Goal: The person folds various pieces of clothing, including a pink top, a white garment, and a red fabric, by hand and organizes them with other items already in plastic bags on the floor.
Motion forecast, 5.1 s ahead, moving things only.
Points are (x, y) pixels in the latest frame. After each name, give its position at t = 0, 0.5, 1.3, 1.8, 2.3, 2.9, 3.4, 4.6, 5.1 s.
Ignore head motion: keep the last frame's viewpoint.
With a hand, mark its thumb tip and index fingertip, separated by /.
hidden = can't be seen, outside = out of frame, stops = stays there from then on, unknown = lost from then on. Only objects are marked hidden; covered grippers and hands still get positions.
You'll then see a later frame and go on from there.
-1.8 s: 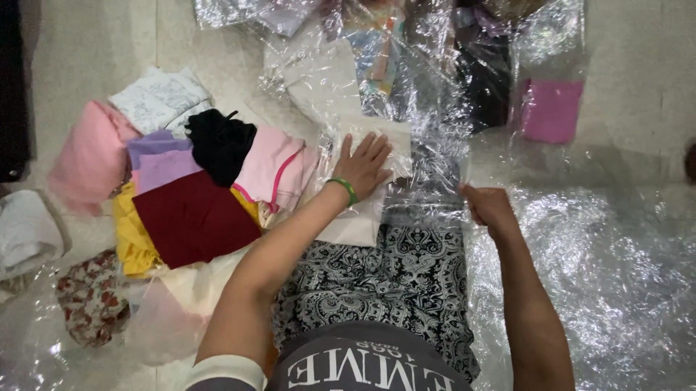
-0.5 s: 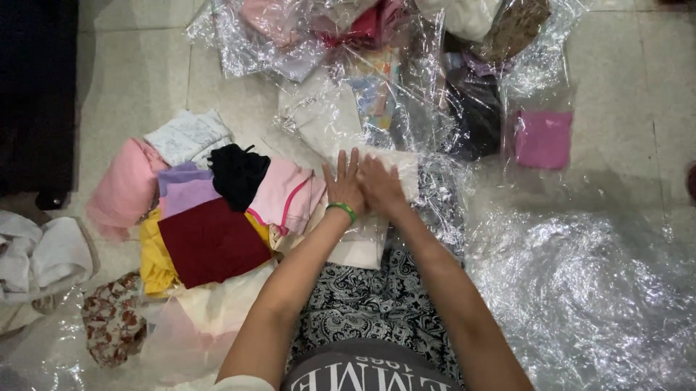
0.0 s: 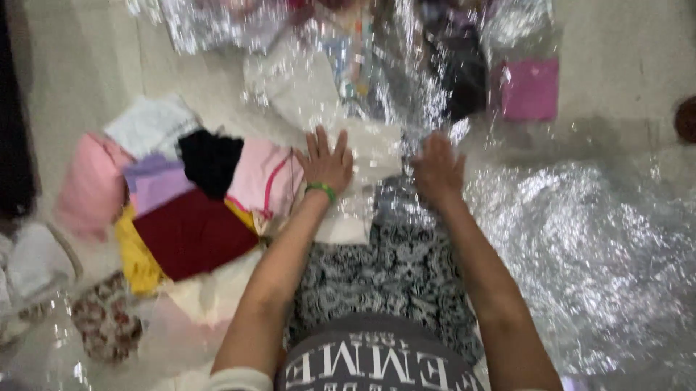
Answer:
cream cloth packed in clear plastic: (361, 152) (361, 143) (352, 127) outside hidden hidden hidden hidden hidden
white garment with orange patch: (343, 219) (343, 219) (343, 219) (343, 219) (343, 219) (326, 192) (338, 174) (396, 138) (382, 156)
left hand: (350, 152)/(341, 134) (348, 143)/(320, 125) (332, 128)/(323, 116) outside (284, 169)/(284, 163) (321, 190)/(313, 163) (315, 174)/(344, 166) (313, 150)/(318, 141) (372, 209)/(369, 183)
right hand: (413, 156)/(426, 139) (418, 195)/(433, 173) (422, 174)/(427, 154) (422, 182)/(420, 165) (390, 201)/(385, 191) (338, 204)/(336, 190) (344, 201)/(345, 196) (476, 155)/(472, 152) (442, 173)/(429, 170)

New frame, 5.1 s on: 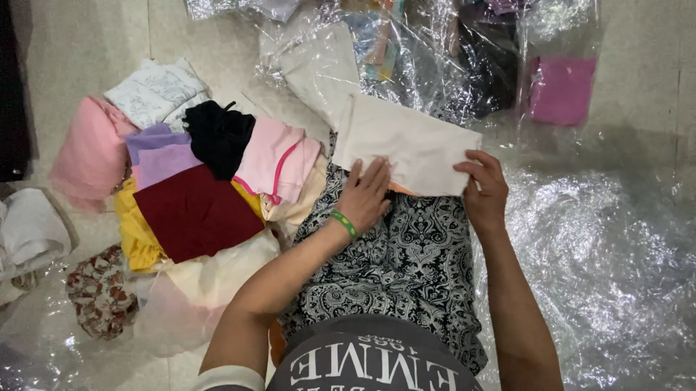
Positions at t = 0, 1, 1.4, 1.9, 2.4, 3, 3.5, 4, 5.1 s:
white garment with orange patch: (408, 147) (362, 150) (362, 147) (370, 144) (370, 144) (370, 144) (366, 146) (439, 135) (378, 138)
clear plastic bag: hidden (559, 248) (568, 218) (456, 206) (428, 209) (399, 144) (274, 105) (338, 113) (396, 164)
left hand: (391, 202)/(389, 174) (384, 217)/(385, 192) (385, 225)/(387, 192) (447, 183)/(426, 150) (412, 163)/(433, 157) (411, 184)/(435, 178) (193, 114)/(184, 94) (324, 161)/(326, 122) (439, 259)/(450, 246)
right hand: (469, 171)/(457, 166) (510, 214)/(513, 215) (562, 218)/(561, 213) (401, 241)/(394, 229) (413, 211)/(462, 183) (408, 212)/(416, 196) (365, 188)/(391, 136) (443, 164)/(437, 150) (414, 120)/(391, 138)

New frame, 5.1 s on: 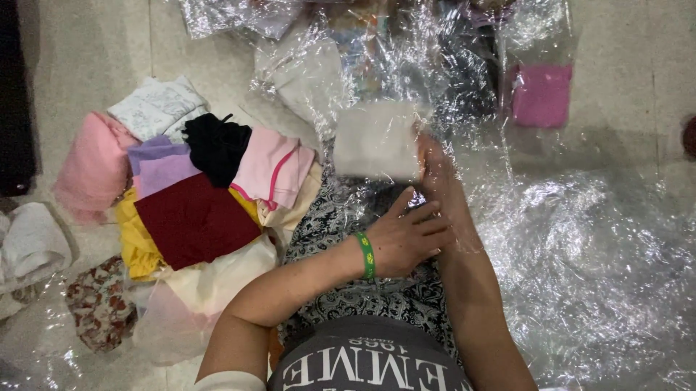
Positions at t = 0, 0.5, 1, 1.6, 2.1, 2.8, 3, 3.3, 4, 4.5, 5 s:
white garment with orange patch: (378, 141) (420, 107) (418, 106) (406, 118) (401, 135) (402, 135) (399, 138) (402, 135) (391, 150) (395, 145) (399, 145)
clear plastic bag: (397, 163) (414, 152) (416, 163) (398, 172) (399, 166) (401, 150) (399, 153) (404, 151) (391, 163) (394, 155) (396, 155)
left hand: (442, 253)/(452, 240) (430, 260)/(442, 226) (359, 168)/(345, 160) (319, 172)/(327, 156) (329, 192)/(342, 185) (333, 152)/(335, 157) (333, 158)/(333, 161) (383, 141)/(383, 118) (388, 147)/(374, 124) (389, 146)/(368, 120) (390, 142)/(365, 118)
right hand: (413, 121)/(391, 139) (428, 145)/(431, 143) (507, 192)/(508, 186) (485, 209)/(479, 191) (471, 213)/(468, 209) (472, 167)/(462, 185) (467, 169)/(461, 186) (467, 167)/(461, 182) (394, 140)/(405, 127) (397, 142)/(433, 119) (431, 143)/(450, 140)

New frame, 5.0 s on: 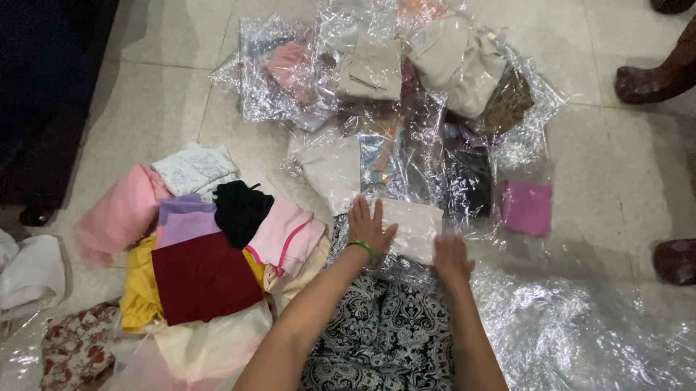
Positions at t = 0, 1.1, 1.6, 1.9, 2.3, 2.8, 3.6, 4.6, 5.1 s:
white garment with orange patch: (405, 229) (414, 230) (427, 174) (412, 29) (369, 58) stops
clear plastic bag: (400, 237) (409, 240) (424, 174) (413, 35) (369, 59) stops
dark red fabric: (206, 279) (206, 279) (206, 279) (206, 279) (206, 279) (206, 279) (206, 279) (276, 307) (384, 262)
folded lilac and pink clothes: (187, 220) (187, 220) (187, 220) (187, 220) (187, 220) (187, 220) (188, 217) (266, 243) (360, 213)
yellow garment: (140, 290) (140, 290) (140, 290) (140, 290) (140, 290) (140, 290) (140, 290) (215, 274) (248, 254)
left hand: (400, 226)/(378, 202) (386, 272)/(403, 253) (387, 178)/(384, 205) (368, 52)/(375, 49) (332, 175)/(334, 171) (367, 278)/(363, 289) (200, 234)/(177, 234) (272, 278)/(260, 277) (342, 242)/(323, 239)
right hand: (435, 231)/(451, 231) (458, 264)/(454, 260) (474, 266)/(454, 258) (441, 286)/(422, 278) (395, 290)/(378, 292) (363, 258)/(356, 274) (334, 277)/(325, 276) (294, 303)/(312, 250) (380, 269)/(401, 238)

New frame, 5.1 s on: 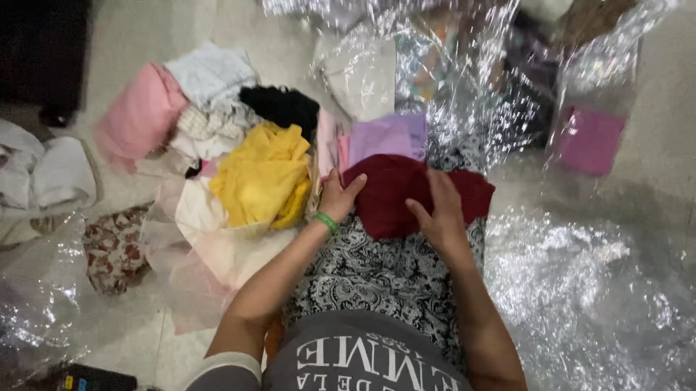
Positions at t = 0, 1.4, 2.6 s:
dark red fabric: (408, 195) (457, 181) (447, 169)
folded lilac and pink clothes: (386, 141) (329, 135) (329, 135)
left hand: (363, 171)/(342, 168) (421, 174)/(408, 147) (415, 183)/(423, 146)
right hand: (403, 203)/(430, 171) (445, 197)/(457, 172) (488, 188)/(490, 184)

